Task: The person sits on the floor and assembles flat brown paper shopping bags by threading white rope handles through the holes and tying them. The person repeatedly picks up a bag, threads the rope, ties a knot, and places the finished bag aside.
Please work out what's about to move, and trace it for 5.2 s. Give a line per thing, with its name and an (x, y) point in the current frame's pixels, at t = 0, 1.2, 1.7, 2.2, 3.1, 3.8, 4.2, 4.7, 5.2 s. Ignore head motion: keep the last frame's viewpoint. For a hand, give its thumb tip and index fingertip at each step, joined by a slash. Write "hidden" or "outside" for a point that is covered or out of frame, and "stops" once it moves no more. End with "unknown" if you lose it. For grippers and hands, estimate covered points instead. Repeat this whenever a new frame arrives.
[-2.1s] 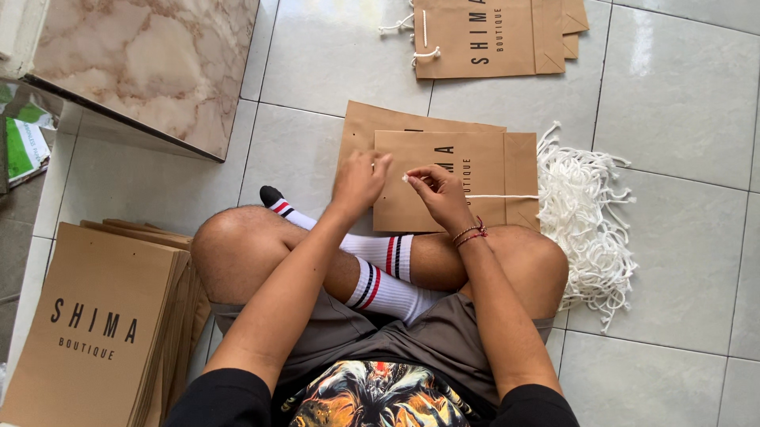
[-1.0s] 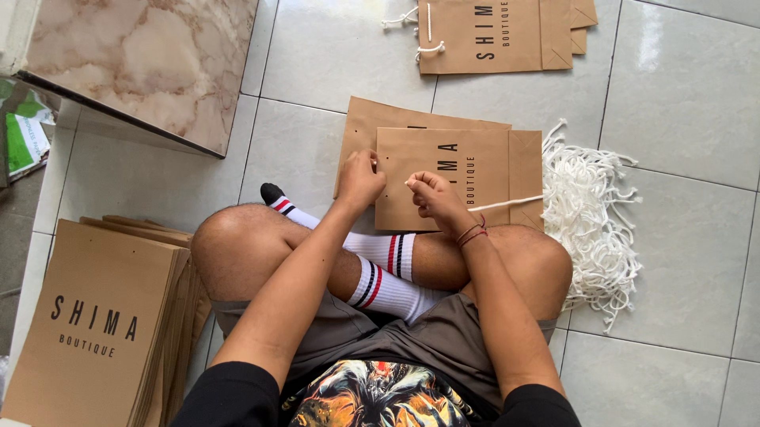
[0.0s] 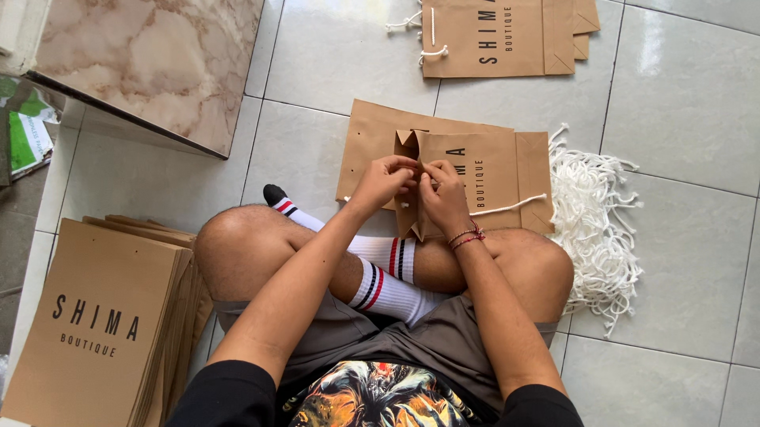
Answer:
brown paper shopping bag: (475, 184) (472, 176) (465, 175) (465, 175) (465, 175) (465, 175) (465, 175) (465, 175) (458, 172)
white rope handle: (487, 212) (484, 202) (404, 170) (419, 151) (420, 153) (423, 156) (424, 156) (417, 162) (467, 148)
left hand: (411, 172)/(416, 165) (405, 167)/(406, 165) (409, 165)/(420, 161) (410, 179)/(412, 160) (412, 170)/(412, 170) (417, 170)/(419, 167) (422, 171)/(424, 166) (418, 164)/(418, 159) (383, 170)/(380, 151)
right hand: (423, 174)/(418, 165) (419, 177)/(413, 156) (422, 177)/(425, 146) (408, 186)/(414, 170) (414, 175)/(416, 162) (423, 169)/(422, 163) (430, 166)/(428, 167) (396, 181)/(400, 168) (542, 165)/(558, 145)

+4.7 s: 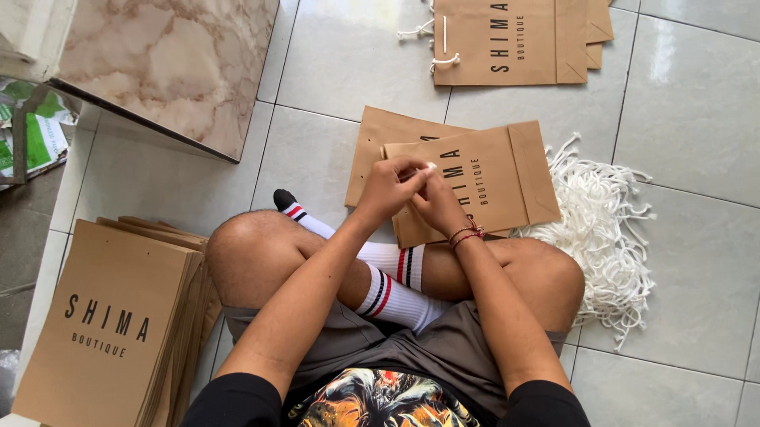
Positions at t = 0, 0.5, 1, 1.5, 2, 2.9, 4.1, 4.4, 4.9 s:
white rope handle: (429, 168) (480, 155) (444, 158) (437, 159) (442, 170) (438, 166) (427, 172) (427, 182) (435, 175)
left hand: (430, 172)/(430, 166) (394, 175)/(391, 157) (436, 172)/(440, 173) (425, 186)/(416, 164) (394, 195)/(395, 186) (407, 201)/(411, 202) (420, 175)/(418, 175) (427, 187)/(424, 189) (433, 184)/(436, 177)
right hand: (407, 187)/(410, 173) (556, 174)/(573, 155) (431, 186)/(431, 183) (428, 187)/(432, 181) (419, 196)/(421, 195) (416, 204)/(410, 197) (428, 182)/(425, 170) (428, 186)/(428, 187) (439, 177)/(440, 172)

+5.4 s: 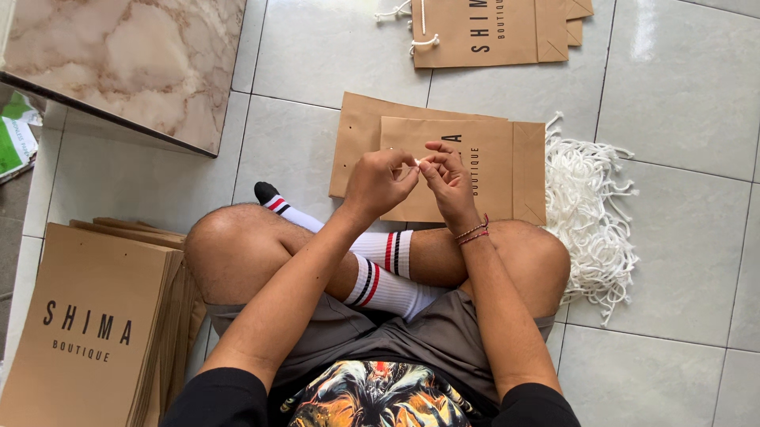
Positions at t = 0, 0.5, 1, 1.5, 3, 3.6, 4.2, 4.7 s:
brown paper shopping bag: (464, 171) (464, 172) (458, 174) (472, 143) (493, 12) stops
white rope handle: (417, 163) (387, 167) (378, 200) (398, 148) (418, 8) stops
brown paper shopping bag: (366, 123) (366, 123) (366, 123) (366, 123) (366, 123) (426, 160) (430, 160) (430, 166)
white rope handle: hidden hidden hidden hidden hidden (542, 160) (450, 172) (497, 144)
left hand: (415, 170)/(414, 167) (400, 149)/(391, 144) (384, 160)/(385, 153) (352, 132)/(349, 136) (389, 123)/(360, 93) (348, 165)/(350, 146) (346, 162)/(351, 146) (351, 166)/(356, 154)
right hand: (423, 163)/(422, 162) (392, 200)/(405, 177) (403, 205)/(387, 192) (424, 185)/(411, 182) (548, 157)/(579, 134) (539, 156)/(540, 157) (452, 171)/(452, 169) (497, 145)/(498, 140)

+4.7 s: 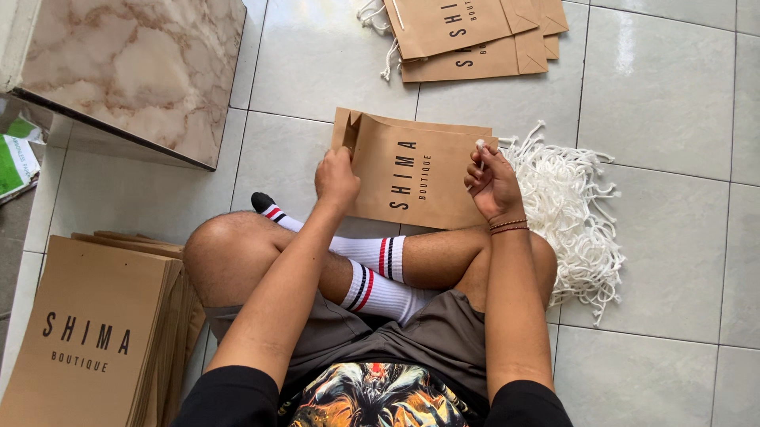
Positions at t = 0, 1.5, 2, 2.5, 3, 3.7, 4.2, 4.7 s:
brown paper shopping bag: (418, 171) (446, 179) (446, 179) (446, 179) (446, 179) (456, 179) stops
white rope handle: (481, 148) (477, 196) (480, 197) (475, 194) (473, 192) (465, 210) stops
left hand: (343, 174)/(348, 163) (393, 186)/(399, 149) (391, 182)/(393, 154) (405, 176)/(404, 169) (396, 175)/(390, 163) (383, 174)/(383, 163) (395, 171)/(396, 166) (392, 173)/(394, 167)
right hand: (481, 150)/(481, 145) (421, 174)/(420, 164) (421, 175)/(420, 172) (406, 179)/(408, 173) (399, 177)/(400, 170) (400, 173)/(402, 174) (402, 169)/(401, 169) (404, 178)/(394, 165)

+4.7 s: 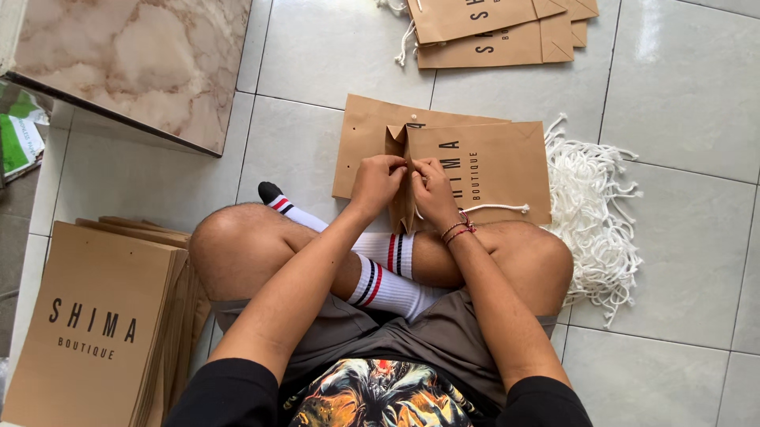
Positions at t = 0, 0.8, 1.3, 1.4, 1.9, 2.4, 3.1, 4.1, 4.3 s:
white rope handle: (477, 208) (474, 206) (398, 145) (395, 163) (413, 172) (423, 176) (422, 174) (444, 141) (424, 163)
left hand: (403, 167)/(405, 160) (395, 167)/(388, 165) (388, 128)/(394, 136) (393, 141)/(397, 148) (401, 161)/(404, 154) (413, 167)/(413, 169) (418, 164)/(419, 161) (387, 162)/(383, 140) (404, 140)/(412, 150)
right hand: (415, 173)/(406, 159) (416, 173)/(410, 156) (413, 173)/(409, 160) (403, 175)/(404, 157) (425, 167)/(418, 166) (419, 169)/(421, 175) (425, 161)/(425, 160) (496, 142)/(498, 133) (416, 175)/(422, 166)

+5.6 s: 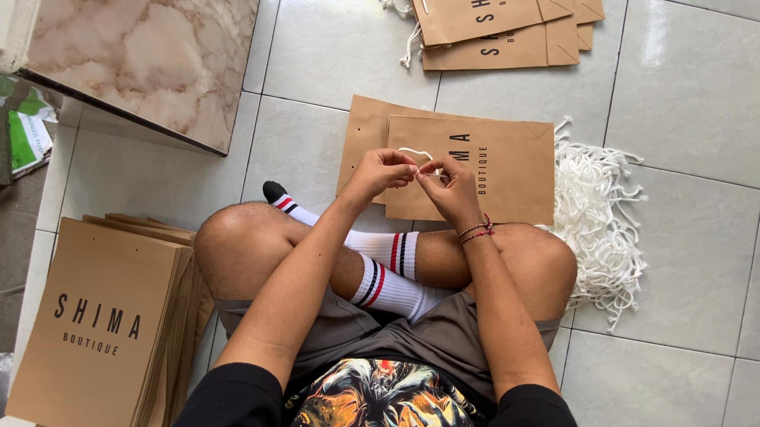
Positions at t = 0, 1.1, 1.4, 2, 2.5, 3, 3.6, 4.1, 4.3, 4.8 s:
white rope handle: (422, 157) (430, 160) (431, 158) (435, 150) (405, 164) (409, 169) (414, 166) (419, 162) (418, 165) (403, 167)
left hand: (415, 169)/(413, 163) (396, 182)/(398, 184) (401, 192)/(403, 189) (404, 188)/(400, 174) (399, 143)/(405, 143) (404, 163)/(407, 158) (411, 170)/(413, 172) (420, 169)/(421, 164) (424, 168)/(423, 164) (393, 172)/(375, 151)
right hand: (418, 177)/(421, 171) (395, 201)/(397, 195) (409, 194)/(402, 189) (413, 189)/(408, 181) (402, 200)/(399, 177) (426, 174)/(420, 172) (418, 169)/(420, 172) (430, 162)/(427, 162) (429, 164)/(427, 164) (533, 154)/(565, 138)

